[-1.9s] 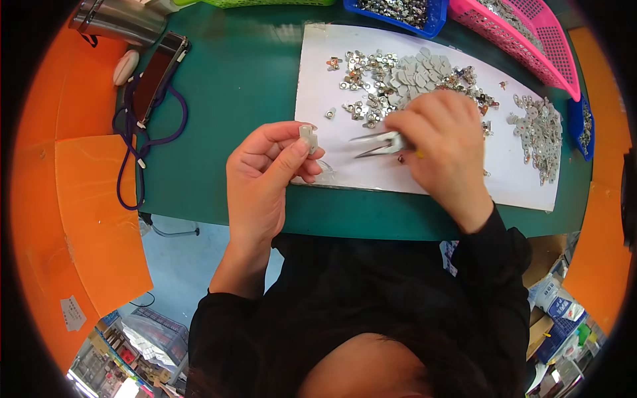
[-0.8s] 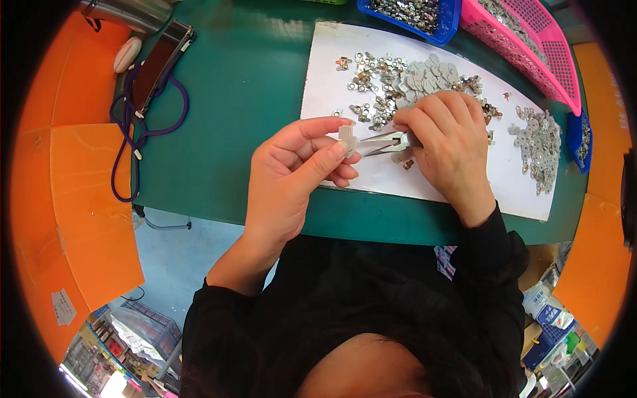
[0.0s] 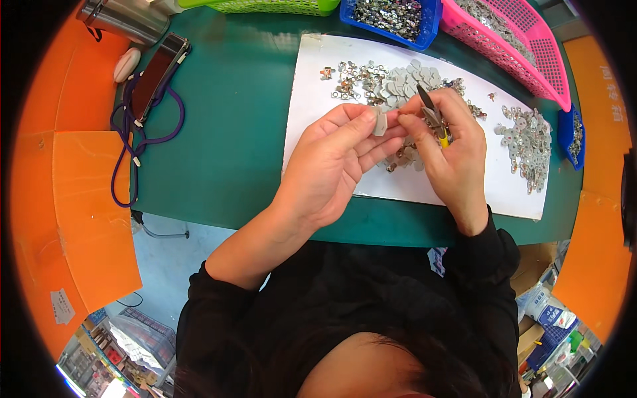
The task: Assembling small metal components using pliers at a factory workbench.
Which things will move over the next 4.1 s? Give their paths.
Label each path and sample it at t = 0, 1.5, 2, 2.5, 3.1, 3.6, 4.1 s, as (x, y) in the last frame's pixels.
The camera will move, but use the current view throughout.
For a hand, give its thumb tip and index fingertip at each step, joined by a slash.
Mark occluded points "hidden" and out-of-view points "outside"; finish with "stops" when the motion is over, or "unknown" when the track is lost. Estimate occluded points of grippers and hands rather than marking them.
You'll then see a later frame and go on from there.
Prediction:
yellow-handled needle-nose pliers: (434, 118) (423, 163) (428, 161) (420, 203) (416, 180) stops
small flat grey plate: (379, 121) (393, 202) (391, 185) (371, 181) stops
small shiny metal clip: hidden hidden (398, 191) (373, 177) stops
left hand: (367, 109)/(376, 112) (362, 195)/(370, 202) (388, 194)/(390, 181) (364, 177)/(367, 162) (361, 176)/(367, 162) (363, 177)/(370, 162) (358, 181)/(368, 163)
right hand: (412, 116)/(416, 111) (409, 172)/(388, 184) (395, 169)/(383, 183) (384, 191)/(386, 167) (439, 176)/(419, 142) (438, 172)/(423, 141) (432, 172)/(427, 144)

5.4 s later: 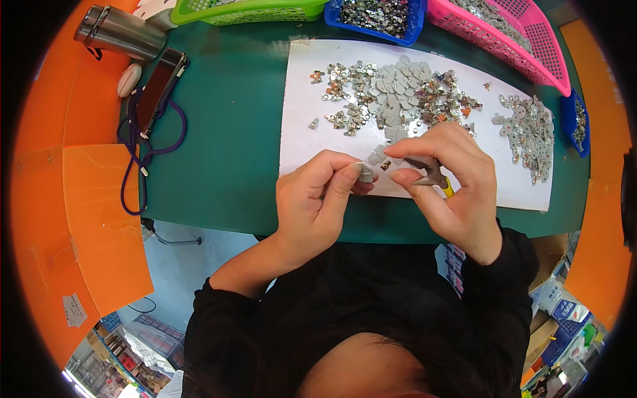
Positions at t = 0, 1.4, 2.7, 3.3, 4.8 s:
yellow-handled needle-nose pliers: (435, 173) (405, 192) (438, 208) (443, 204) (400, 203)
small flat grey plate: (364, 173) (366, 164) (384, 170) (383, 183) (366, 200)
small shiny metal clip: hidden hidden (391, 173) (392, 183) (371, 199)
left hand: (350, 165)/(358, 171) (353, 148)/(373, 173) (366, 162)/(365, 159) (376, 184)/(389, 166) (350, 187)/(361, 181)
right hand: (409, 175)/(401, 153) (375, 174)/(386, 155) (404, 172)/(405, 163) (396, 177)/(402, 172) (398, 212)/(410, 215)

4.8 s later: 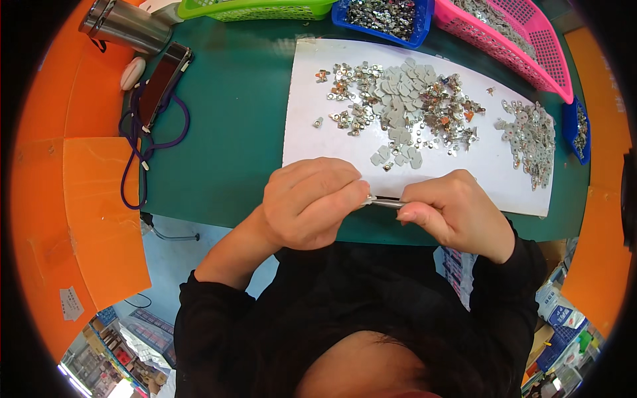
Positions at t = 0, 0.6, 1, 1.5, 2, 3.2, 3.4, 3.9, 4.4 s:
yellow-handled needle-nose pliers: (401, 204) (410, 180) (403, 179) (401, 182) (463, 175) (429, 189) (434, 188) (430, 219) (445, 202)
small flat grey plate: (367, 200) (367, 175) (363, 172) (360, 173) (330, 149) hidden hidden (397, 182) (392, 185)
small shiny metal clip: (372, 199) (374, 177) (371, 174) (353, 163) (334, 152) hidden hidden hidden hidden
small shiny metal clip: hidden hidden hidden hidden hidden (400, 172) (402, 166) (402, 176) (390, 189)
left hand: (352, 187)/(363, 182) (360, 164)/(363, 166) (361, 166)/(362, 168) (356, 174)/(363, 176) (312, 146)/(321, 149) (374, 180)/(386, 170) (378, 178)/(388, 169) (376, 176)/(385, 170) (366, 184)/(384, 162)
right hand: (398, 213)/(410, 217) (395, 192)/(415, 183) (387, 191)/(412, 179) (384, 192)/(415, 182) (442, 164)/(451, 157) (428, 181)/(423, 167) (425, 176)/(425, 166) (422, 192)/(426, 176) (411, 200)/(431, 169)

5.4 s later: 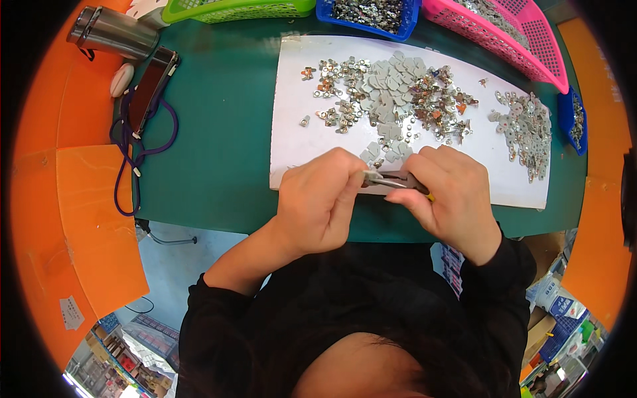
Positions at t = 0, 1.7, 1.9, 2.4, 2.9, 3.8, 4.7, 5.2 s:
yellow-handled needle-nose pliers: (409, 180) (409, 188) (407, 189) (445, 146) (543, 134) (428, 171) (436, 189) (366, 167)
small flat grey plate: (371, 176) (366, 188) (365, 189) hidden hidden hidden hidden hidden
small flat grey plate: hidden hidden hidden hidden hidden (372, 162) (342, 167) (282, 131)
small shiny metal clip: (368, 182) (363, 194) (363, 195) hidden hidden hidden hidden hidden
left hand: (358, 173)/(361, 170) (347, 186)/(350, 189) (347, 184)/(351, 190) (342, 159)/(355, 144) (343, 136)/(338, 124) (359, 160)/(359, 156) (341, 169)/(351, 158) (278, 130)/(286, 103)
right hand: (388, 200)/(413, 176) (402, 205)/(436, 191) (396, 207)/(435, 196) (444, 161)/(465, 158) (535, 137)/(540, 141) (428, 159)/(429, 148) (414, 172)/(416, 160) (385, 159)/(362, 136)

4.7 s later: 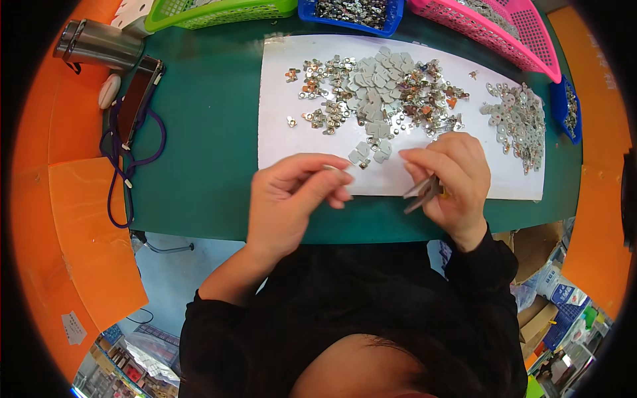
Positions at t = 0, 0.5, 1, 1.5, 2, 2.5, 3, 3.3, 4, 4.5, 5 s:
yellow-handled needle-nose pliers: (431, 187) (357, 168) (384, 185) (373, 184) (407, 172) (414, 168) (449, 136) (425, 155) (403, 209) (417, 189) (416, 172)
small flat grey plate: (332, 169) (270, 135) (296, 140) (302, 146) (319, 154) (368, 153) (371, 159) (374, 171) (365, 180) (362, 176) (366, 183)
small shiny metal clip: hidden hidden hidden hidden hidden hidden (393, 155) (380, 179) (373, 181) (368, 171) (372, 180)
left hand: (332, 171)/(342, 160) (265, 134)/(273, 106) (285, 143)/(293, 120) (291, 150)/(301, 128) (308, 156)/(319, 136) (352, 148)/(366, 141) (362, 166)/(361, 151) (344, 172)/(362, 152) (343, 174)/(352, 159) (350, 176)/(365, 156) (353, 179)/(363, 162)
right hand: (407, 171)/(409, 159) (377, 158)/(352, 136) (393, 174)/(378, 160) (379, 166)/(372, 155) (393, 161)/(388, 151) (390, 149)/(387, 140) (397, 150)/(400, 152) (389, 173)/(398, 173) (381, 182)/(382, 164) (396, 177)/(407, 148) (427, 158)/(426, 134)

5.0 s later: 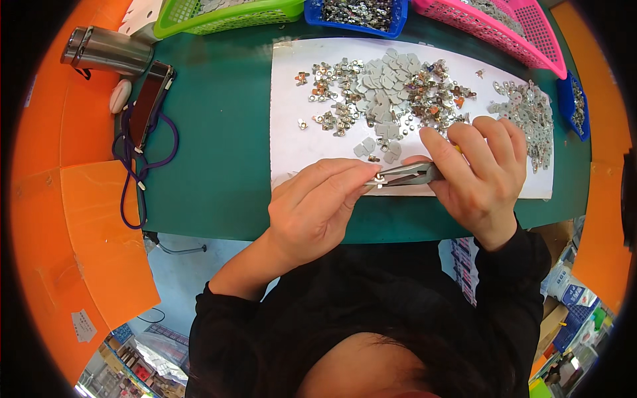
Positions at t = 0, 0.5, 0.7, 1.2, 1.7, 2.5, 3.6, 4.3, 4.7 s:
yellow-handled needle-nose pliers: (424, 172) (423, 173) (421, 172) (419, 171) (415, 172) (416, 188) (408, 183) (410, 174) (413, 171)
small flat grey plate: (375, 183) (376, 182) (377, 180) (371, 180) (371, 181) (372, 177) (361, 167) (364, 165) (367, 164)
small shiny metal clip: (380, 180) (381, 178) (380, 176) (375, 175) (375, 179) (377, 179) (366, 168) (373, 167) (375, 167)
left hand: (362, 180)/(371, 163) (362, 182)/(369, 165) (360, 180)/(367, 162) (355, 177)/(358, 160) (354, 182)/(354, 162) (364, 172)/(373, 167) (358, 164)/(359, 167) stops
right hand: (434, 157)/(432, 133) (431, 157)/(435, 132) (430, 158)/(434, 135) (427, 156)/(434, 135) (427, 156)/(434, 141) (407, 210)/(432, 220) (404, 192)/(419, 191) (410, 182)/(423, 173) (415, 180)/(429, 172)

